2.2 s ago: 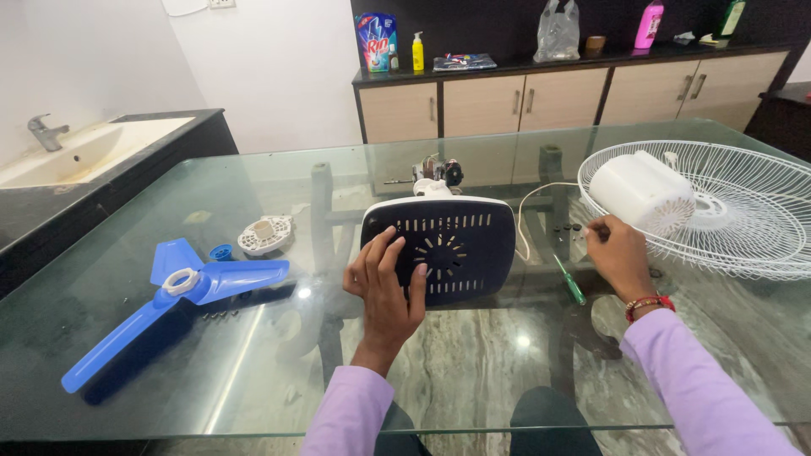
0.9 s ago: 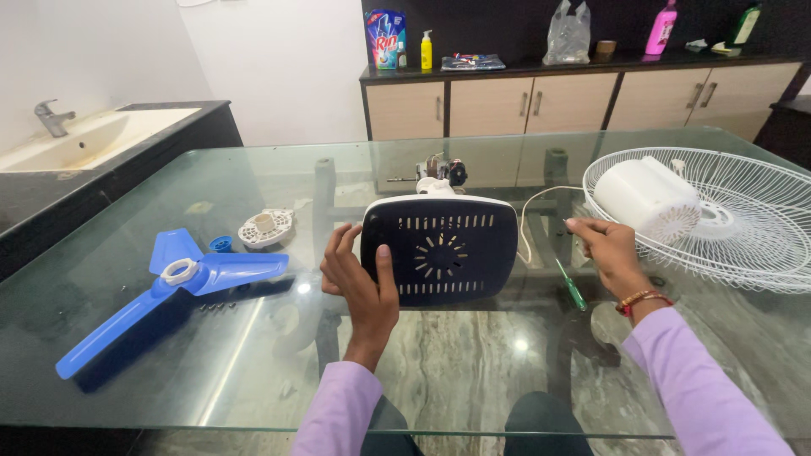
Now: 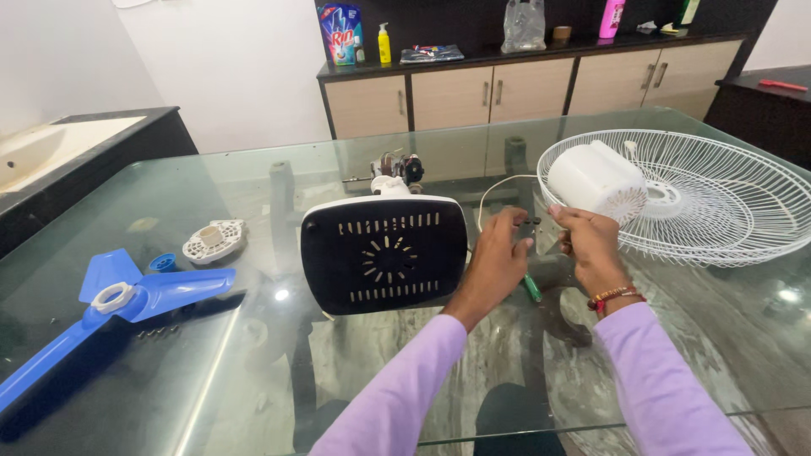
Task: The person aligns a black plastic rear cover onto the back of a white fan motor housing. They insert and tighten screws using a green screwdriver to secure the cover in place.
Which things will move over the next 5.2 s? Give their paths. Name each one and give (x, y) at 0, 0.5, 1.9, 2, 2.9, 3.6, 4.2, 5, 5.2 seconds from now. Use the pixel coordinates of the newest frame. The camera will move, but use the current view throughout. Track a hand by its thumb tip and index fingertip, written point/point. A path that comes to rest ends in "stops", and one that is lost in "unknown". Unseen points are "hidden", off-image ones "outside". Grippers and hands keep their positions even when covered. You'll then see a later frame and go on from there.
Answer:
small metal screw: hidden hidden (502, 217) (483, 234) (426, 283) (423, 291) (424, 292) (420, 293) (421, 287)
left hand: (528, 241)/(522, 213) (524, 228)/(526, 208) (456, 286)/(449, 257) (441, 287)/(434, 257) (413, 284)/(416, 266) (413, 285)/(416, 267) (414, 286)/(416, 268) (413, 285)/(416, 268) (408, 283)/(413, 266)
right hand: (554, 211)/(551, 213) (566, 207)/(563, 211) (507, 224)/(509, 219) (491, 239)/(492, 233) (437, 297)/(435, 280) (431, 302)/(431, 287) (432, 300)/(430, 286) (430, 304)/(430, 289) (433, 301)/(434, 283)

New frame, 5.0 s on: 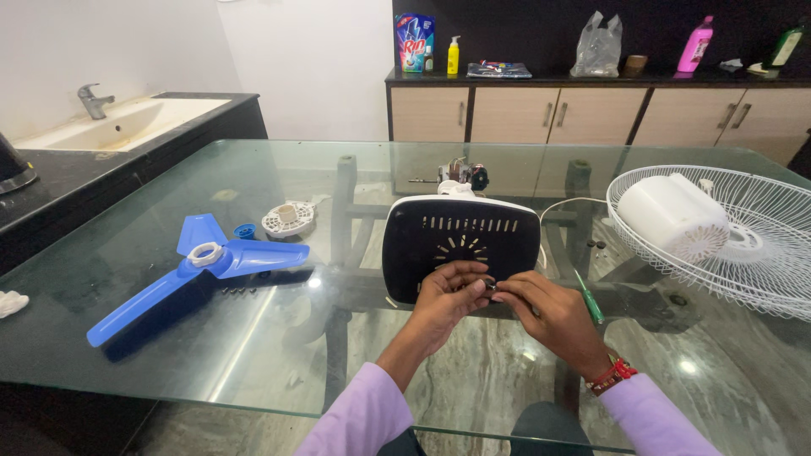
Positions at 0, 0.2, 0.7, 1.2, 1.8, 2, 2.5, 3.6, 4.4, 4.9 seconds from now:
small black rubber foot: (489, 285) (487, 283) (487, 284) (486, 281) (493, 289) (494, 293) (494, 291) (491, 298) (545, 244) (532, 229)
left hand: (482, 281)/(485, 266) (477, 278)/(482, 264) (478, 279)/(484, 265) (477, 278)/(483, 265) (485, 287)/(488, 270) (487, 290)/(491, 271) (487, 289)/(492, 274) (485, 288)/(489, 276) (504, 287)/(508, 265) (500, 226)/(495, 189)
right hand: (500, 301)/(501, 286) (503, 298)/(506, 281) (497, 306)/(497, 287) (499, 302)/(500, 283) (498, 307)/(494, 279) (499, 307)/(492, 283) (497, 303)/(495, 283) (496, 310)/(499, 296) (545, 254)/(554, 240) (531, 240)/(540, 227)

